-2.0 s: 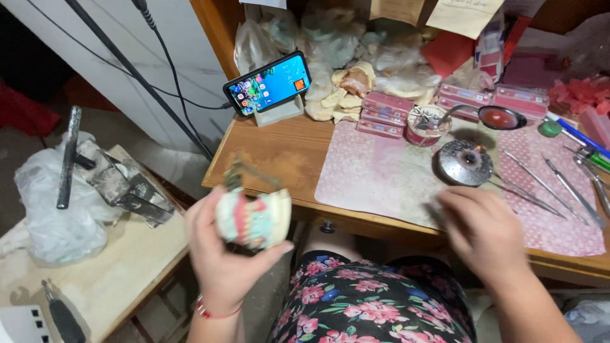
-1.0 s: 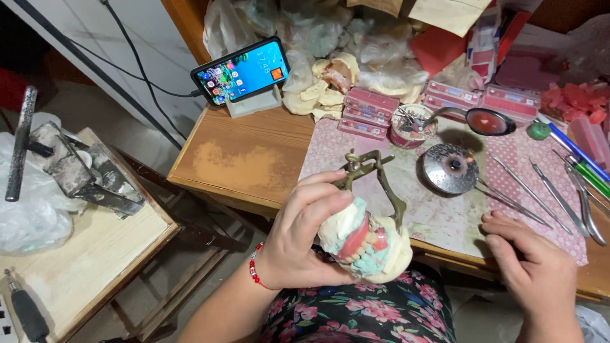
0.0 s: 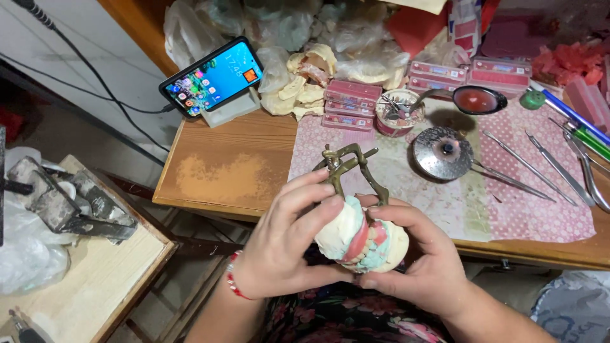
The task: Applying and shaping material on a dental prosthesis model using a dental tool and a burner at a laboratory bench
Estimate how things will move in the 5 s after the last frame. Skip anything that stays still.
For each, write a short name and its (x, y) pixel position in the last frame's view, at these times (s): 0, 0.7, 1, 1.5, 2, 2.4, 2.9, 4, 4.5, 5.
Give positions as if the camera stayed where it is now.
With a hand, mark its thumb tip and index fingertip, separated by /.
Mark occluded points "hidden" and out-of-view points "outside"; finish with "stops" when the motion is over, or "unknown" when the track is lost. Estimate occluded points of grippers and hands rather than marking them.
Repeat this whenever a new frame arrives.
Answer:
upper denture cast on brass articulator arm: (341, 227) (327, 257) (288, 217) (344, 199) (348, 236) (311, 205) (243, 156) stops
lower denture cast on brass articulator frame: (383, 244) (374, 262) (357, 253) (355, 245) (386, 262) (383, 250) (406, 232) (382, 226) (362, 206) (350, 197)
left hand: (352, 267)/(335, 205) (315, 223)/(328, 190) (324, 212)/(324, 183) (356, 206)/(352, 172) (330, 253)/(372, 195) (351, 199)/(346, 185) (249, 165)/(223, 136) (385, 274)/(349, 200) (361, 233)/(345, 200) (358, 225)/(334, 189)
right hand: (366, 285)/(374, 216) (362, 306)/(360, 240) (364, 296)/(368, 229) (401, 197)/(370, 183) (424, 197)/(385, 202) (433, 200)/(389, 207) (476, 187)/(448, 201) (423, 139)/(392, 174) (402, 149)/(375, 144) (376, 198)/(368, 173)

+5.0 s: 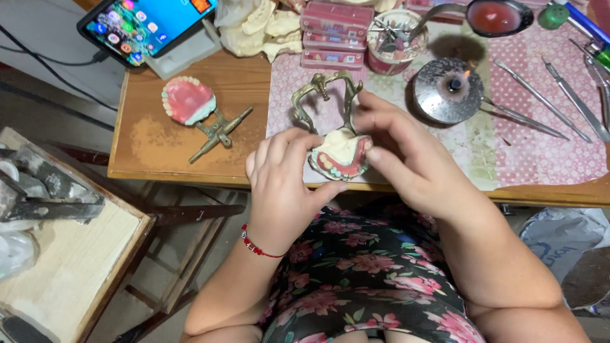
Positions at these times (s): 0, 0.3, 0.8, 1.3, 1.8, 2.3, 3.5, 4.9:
lower denture cast on brass articulator frame: (339, 152) (341, 150) (339, 152) (339, 152) (338, 152) (339, 152) (369, 163) (380, 166)
round-handled metal wax spatula: (523, 118) (523, 118) (523, 118) (523, 118) (523, 118) (523, 118) (523, 118) (553, 110)
left hand: (349, 184)/(319, 144) (353, 184)/(337, 156) (350, 179)/(327, 139) (348, 176)/(329, 140) (342, 176)/(330, 142) (345, 177)/(330, 142) (363, 214)/(366, 109) (379, 217)/(367, 164)
right hand: (371, 153)/(359, 121) (360, 180)/(354, 167) (352, 180)/(349, 173) (350, 179)/(348, 177) (348, 179)/(349, 176) (348, 180)/(349, 178) (393, 180)/(424, 71) (535, 108)/(535, 97)

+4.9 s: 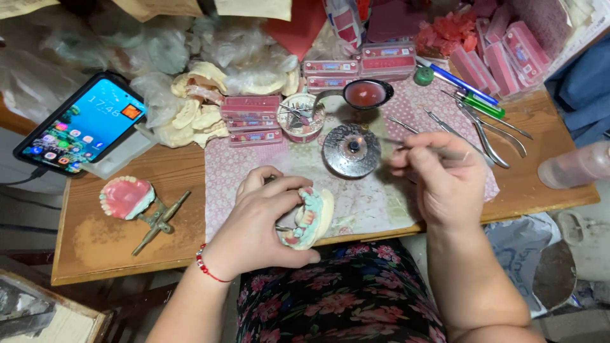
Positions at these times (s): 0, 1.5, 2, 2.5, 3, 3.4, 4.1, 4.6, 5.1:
lower denture cast on brass articulator frame: (309, 217) (311, 186) (313, 186) stops
round-handled metal wax spatula: (427, 149) (440, 115) (416, 136) (403, 175) (389, 191) (387, 189) (385, 201) (389, 207) (404, 209)
left hand: (316, 263)/(298, 218) (337, 225)/(308, 188) (336, 228)/(310, 184) (336, 231)/(312, 181) (335, 233)/(311, 190) (335, 234)/(311, 188) stops
right hand: (411, 151)/(411, 142) (451, 108)/(435, 109) (429, 128)/(413, 132) (422, 166)/(403, 168) (399, 194)/(388, 187) (399, 193)/(387, 185) (389, 205)/(380, 201) (389, 212)/(382, 204) (407, 213)/(401, 201)

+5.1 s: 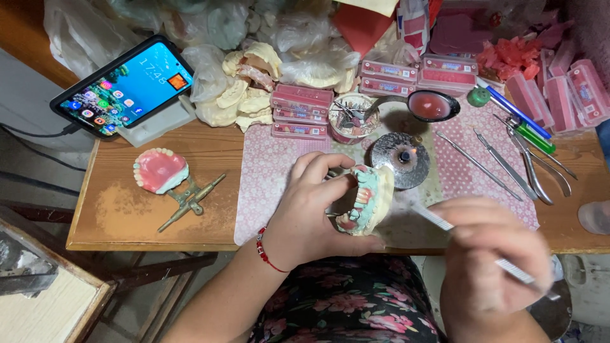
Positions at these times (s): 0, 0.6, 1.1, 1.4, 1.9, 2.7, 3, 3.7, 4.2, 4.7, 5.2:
round-handled metal wax spatula: (475, 244) (498, 141) (470, 163) (471, 164) (452, 211) (452, 223) (451, 244) (462, 248) (507, 141) (489, 156) (458, 212)
left hand: (379, 250)/(354, 195) (381, 246)/(347, 209) (384, 245)/(352, 209) (386, 246)/(357, 205) (384, 244)/(344, 215) (383, 244)/(344, 217) (385, 246)/(341, 218) (385, 247)/(346, 214) (386, 247)/(350, 212) (385, 247)/(357, 210) (384, 249)/(359, 205)
right hand: (485, 250)/(471, 234) (511, 132)/(486, 130) (487, 156)/(466, 155) (493, 157)/(471, 159) (475, 214)/(451, 205) (469, 232)/(448, 221) (455, 246)/(440, 240) (470, 255)/(450, 243) (519, 130)/(495, 129) (502, 145)/(479, 146) (482, 214)/(457, 206)

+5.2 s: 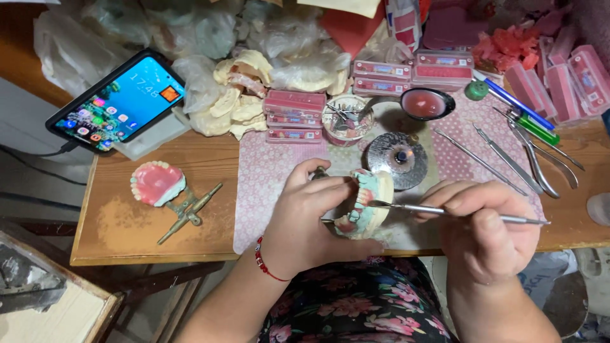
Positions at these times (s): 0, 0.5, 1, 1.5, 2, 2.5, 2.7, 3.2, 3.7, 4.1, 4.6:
round-handled metal wax spatula: (457, 213) (439, 222) (438, 230) (441, 219) (439, 228) (441, 225) (440, 223) (444, 234) (436, 244) (463, 227) (533, 146)
left hand: (383, 254)/(356, 209) (383, 249)/(344, 216) stops
right hand: (482, 215)/(456, 206) (475, 224)/(451, 214) (471, 233)/(448, 221) (474, 224)/(450, 213) (467, 230)/(445, 221) (471, 229)/(447, 216) (470, 225)/(447, 214) (473, 237)/(451, 224) (466, 246)/(445, 235) (496, 228)/(475, 215) (513, 140)/(502, 136)

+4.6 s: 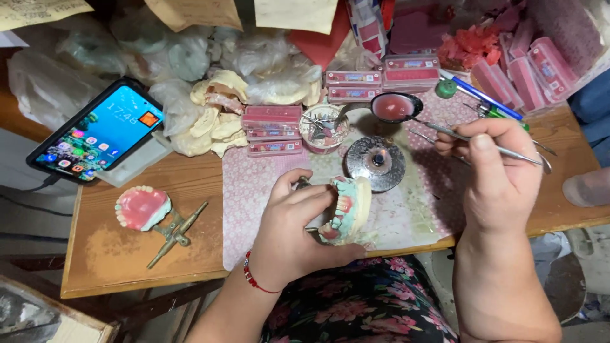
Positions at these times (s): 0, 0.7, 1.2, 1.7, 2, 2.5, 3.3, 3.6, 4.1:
lower denture cast on brass articulator frame: (346, 210) (350, 210) (347, 217) (344, 217) (350, 218) (353, 213) (357, 212) stops
round-handled metal wax spatula: (475, 143) (478, 193) (542, 133) (482, 181) (451, 182) stops
slim double-ended metal carver: (440, 146) (440, 146) (440, 146) (440, 146) (463, 157) (510, 193) (471, 245) (473, 242) (479, 240)
left hand: (368, 254)/(327, 221) (374, 253)/(342, 217) (371, 262)/(331, 226) (366, 261)/(343, 212) (372, 262)/(343, 214) (374, 256)/(340, 220) (378, 253)/(345, 215) stops
right hand: (477, 135)/(468, 131) (451, 206)/(432, 200) (485, 193)/(500, 126) (452, 183)/(441, 177) (485, 176)/(478, 168) (451, 204)/(458, 199) (388, 237)/(401, 234) (390, 235)/(403, 234) (394, 231)/(405, 230)

